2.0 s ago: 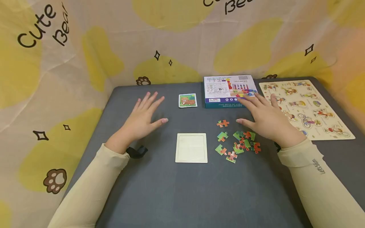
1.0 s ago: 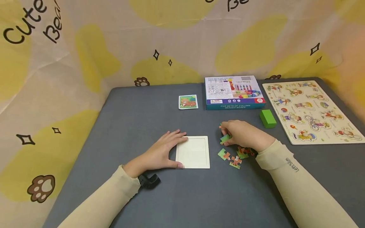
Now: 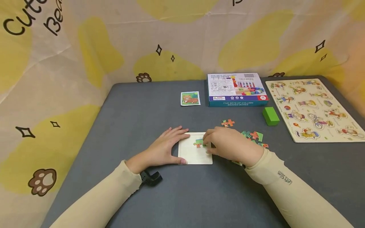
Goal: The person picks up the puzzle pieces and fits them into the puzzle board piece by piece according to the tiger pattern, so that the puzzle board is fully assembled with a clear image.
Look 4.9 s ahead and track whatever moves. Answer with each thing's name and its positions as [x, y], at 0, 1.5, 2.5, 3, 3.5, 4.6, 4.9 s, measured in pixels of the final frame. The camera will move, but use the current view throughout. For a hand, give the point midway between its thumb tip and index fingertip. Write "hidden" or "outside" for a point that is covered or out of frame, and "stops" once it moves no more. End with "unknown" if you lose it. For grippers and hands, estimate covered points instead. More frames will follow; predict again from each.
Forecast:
orange tiger center puzzle piece: [228, 123] [225, 124] [217, 130] [208, 140] [203, 143] [194, 147] [193, 147]
right hand: [204, 150] [222, 128] [214, 130] [204, 140] [199, 143] [195, 148] [194, 149]

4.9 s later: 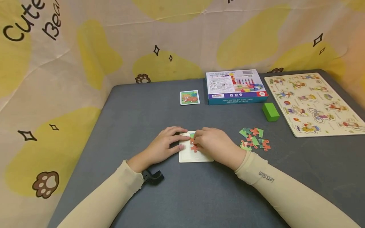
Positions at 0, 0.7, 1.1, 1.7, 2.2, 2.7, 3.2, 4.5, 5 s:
dark green corner puzzle piece: [245, 132] [243, 132] [244, 133] [226, 127] [206, 136] stops
right hand: [194, 147] [239, 133] [240, 135] [225, 129] [205, 139] [202, 139] [203, 143] unknown

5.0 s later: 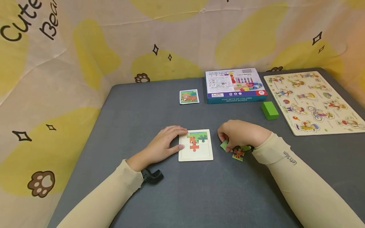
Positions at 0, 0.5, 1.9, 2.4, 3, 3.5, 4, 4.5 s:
green corner puzzle piece with tiger ear: [225, 146] [217, 134] [193, 135] [188, 137] stops
right hand: [223, 147] [213, 136] [190, 134] [187, 137] [189, 147] stops

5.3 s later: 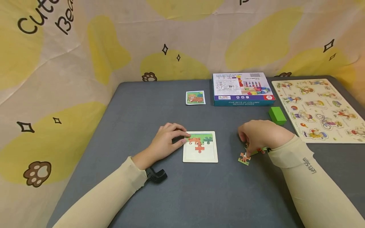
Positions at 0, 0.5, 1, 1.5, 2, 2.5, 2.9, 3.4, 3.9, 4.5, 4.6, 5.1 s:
tiger face puzzle piece: [245, 159] [243, 160] [228, 148] [220, 138] [211, 140] [205, 141] [197, 145] [192, 146] stops
right hand: [243, 150] [242, 160] [227, 149] [216, 139] [210, 141] [204, 142] [196, 146] [195, 153] [193, 154] [195, 154] [195, 154] [197, 157]

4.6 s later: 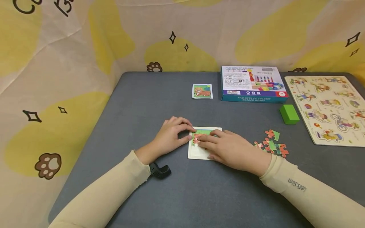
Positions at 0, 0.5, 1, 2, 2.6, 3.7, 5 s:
green corner puzzle piece with tiger paw: [258, 146] [258, 146] [259, 147] [260, 150] [238, 140] [202, 148] [196, 150]
right hand: [201, 150] [202, 153] [223, 147] [253, 150] [234, 140] [202, 156] [207, 158]

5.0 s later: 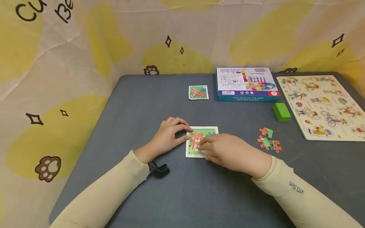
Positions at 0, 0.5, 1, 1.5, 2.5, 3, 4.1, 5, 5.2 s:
tiger legs and grass puzzle piece: [265, 142] [265, 142] [265, 143] [264, 142] [211, 146] [204, 149] stops
right hand: [204, 156] [250, 143] [258, 143] [252, 142] [210, 143] [203, 148] [210, 146] [278, 148] [274, 146]

